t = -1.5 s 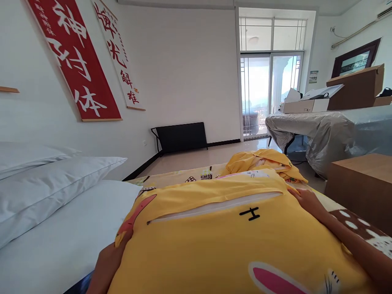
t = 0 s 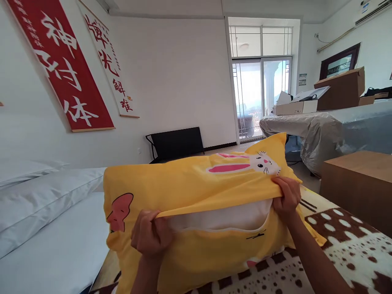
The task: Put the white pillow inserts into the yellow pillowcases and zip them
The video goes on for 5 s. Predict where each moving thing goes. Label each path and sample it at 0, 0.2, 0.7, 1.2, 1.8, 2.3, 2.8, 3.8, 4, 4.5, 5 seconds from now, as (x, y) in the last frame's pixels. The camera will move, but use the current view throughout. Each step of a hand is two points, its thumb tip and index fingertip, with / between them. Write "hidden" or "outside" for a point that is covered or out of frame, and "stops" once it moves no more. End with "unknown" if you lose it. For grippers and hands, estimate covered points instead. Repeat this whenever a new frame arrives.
yellow bunny pillowcase with white pillow inside: (202, 214) (203, 212) (197, 217) (202, 224) (202, 221) (201, 220) (202, 220) (195, 220) stops
left hand: (156, 217)/(159, 216) (166, 221)/(167, 231) (186, 251)/(178, 244) (175, 240)/(178, 241) (172, 240)/(177, 239) (174, 233)/(179, 233) (179, 228)/(180, 231) (177, 241)/(175, 244) (183, 237)/(175, 244) (190, 234)/(177, 244) (192, 232)/(178, 242)
right hand: (276, 189)/(271, 180) (266, 194)/(256, 189) (253, 215)/(256, 218) (258, 244)/(254, 222) (260, 217)/(252, 219) (255, 208)/(252, 207) (261, 197)/(257, 195) (265, 195)/(267, 203) (262, 198)/(262, 203) (257, 209)/(253, 209) (276, 201)/(270, 198)

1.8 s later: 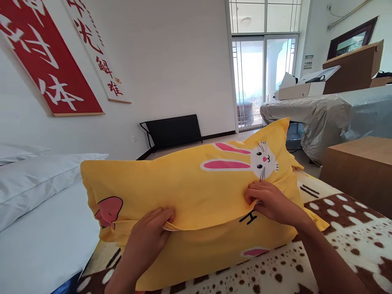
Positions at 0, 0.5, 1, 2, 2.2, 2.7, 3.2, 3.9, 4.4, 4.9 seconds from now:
yellow bunny pillowcase with white pillow inside: (196, 208) (195, 208) (196, 207) (187, 208) (187, 207) (188, 209) (189, 207) (190, 209) (190, 209) (190, 215)
left hand: (161, 228)/(167, 227) (164, 221)/(170, 221) (170, 216)/(172, 218) (167, 230)/(165, 233) (173, 226)/(164, 233) (182, 222)/(167, 233) (184, 221)/(168, 231) (183, 221)/(168, 230) (180, 223)/(167, 232) (161, 233)/(162, 242)
right hand: (262, 204)/(253, 206) (256, 194)/(253, 193) (263, 182)/(258, 181) (267, 180)/(269, 188) (265, 184)/(264, 189) (258, 195)/(254, 196) (279, 187)/(273, 184) (242, 204)/(246, 200) (236, 205)/(243, 204) (197, 218)/(192, 218)

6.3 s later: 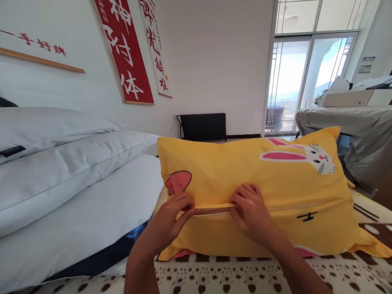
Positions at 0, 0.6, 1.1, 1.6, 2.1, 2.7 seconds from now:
left hand: (194, 207)/(190, 218) (197, 207)/(190, 218) (198, 207)/(192, 219) (196, 204)/(191, 213) (197, 207)/(197, 203) (206, 199)/(206, 205)
right hand: (234, 205)/(234, 210) (198, 222)/(195, 230) (196, 217)/(197, 225) (208, 214)/(207, 225) (217, 215)/(217, 224) (219, 207)/(219, 218)

